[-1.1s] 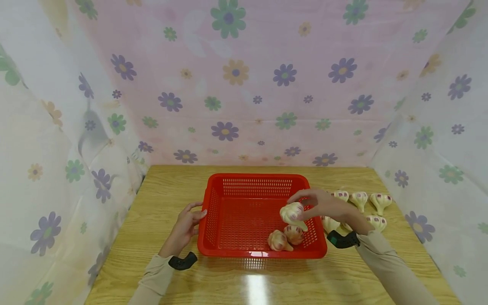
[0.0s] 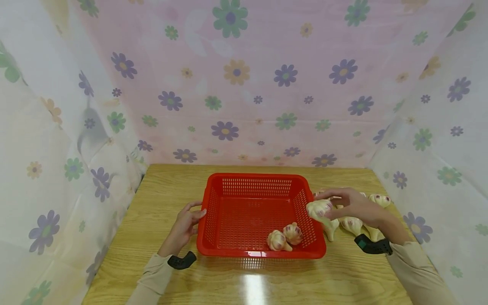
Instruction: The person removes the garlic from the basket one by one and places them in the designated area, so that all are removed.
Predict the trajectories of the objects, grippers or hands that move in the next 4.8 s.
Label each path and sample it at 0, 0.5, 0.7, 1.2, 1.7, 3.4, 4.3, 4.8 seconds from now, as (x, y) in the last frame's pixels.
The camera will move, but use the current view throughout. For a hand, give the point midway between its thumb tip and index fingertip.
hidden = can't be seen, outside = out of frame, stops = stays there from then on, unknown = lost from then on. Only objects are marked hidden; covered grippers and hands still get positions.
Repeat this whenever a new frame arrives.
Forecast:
white garlic bulb with purple marks: (319, 210) (334, 211) (341, 210) (354, 210) (366, 213) (397, 224) (397, 229) (393, 226)
right hand: (327, 207) (342, 205) (348, 205) (362, 205) (375, 207) (402, 217) (404, 224) (398, 221)

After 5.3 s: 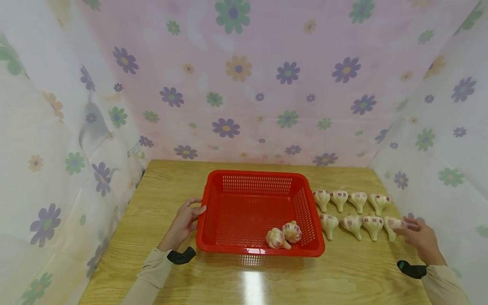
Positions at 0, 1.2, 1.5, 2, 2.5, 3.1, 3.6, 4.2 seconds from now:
white garlic bulb with purple marks: (276, 239) (276, 239) (276, 239) (276, 239) (276, 239) (268, 239) (262, 239) (264, 232)
right hand: (405, 222) (355, 201) (332, 206) (301, 221) (278, 233) (270, 240) (265, 239) (266, 233)

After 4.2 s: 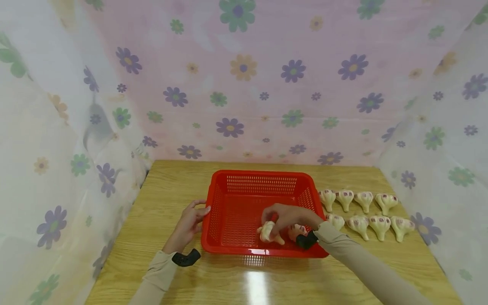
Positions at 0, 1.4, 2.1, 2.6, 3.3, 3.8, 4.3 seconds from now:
white garlic bulb with purple marks: (269, 233) (316, 214) (335, 219) (349, 225) (356, 236) (355, 241) (353, 242)
right hand: (272, 234) (323, 211) (342, 215) (356, 219) (363, 230) (360, 235) (359, 236)

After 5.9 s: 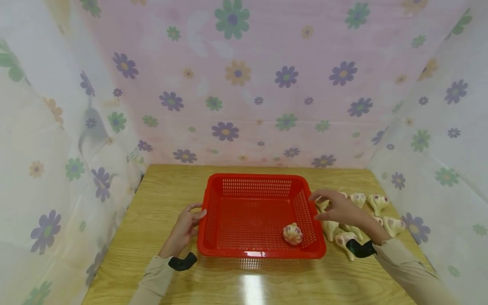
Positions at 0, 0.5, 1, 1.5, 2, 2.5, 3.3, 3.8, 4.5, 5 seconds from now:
white garlic bulb with purple marks: (293, 235) (293, 235) (293, 235) (291, 238) (293, 240) (289, 239) (288, 225) (296, 218) (317, 216) (329, 216)
right hand: (316, 211) (298, 220) (295, 231) (294, 242) (297, 243) (291, 241) (289, 228) (298, 219) (320, 213) (334, 213)

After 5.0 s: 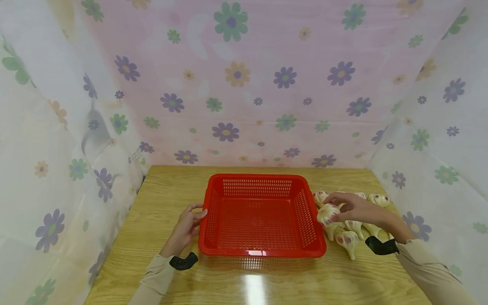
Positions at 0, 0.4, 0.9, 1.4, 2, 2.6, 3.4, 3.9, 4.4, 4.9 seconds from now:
white garlic bulb with purple marks: (329, 214) (337, 217) (348, 221) (356, 224) (366, 233) (371, 239) (372, 244) (371, 245) (373, 244) hidden
right hand: (333, 212) (344, 213) (354, 216) (366, 220) (375, 229) (383, 233) (382, 239) stops

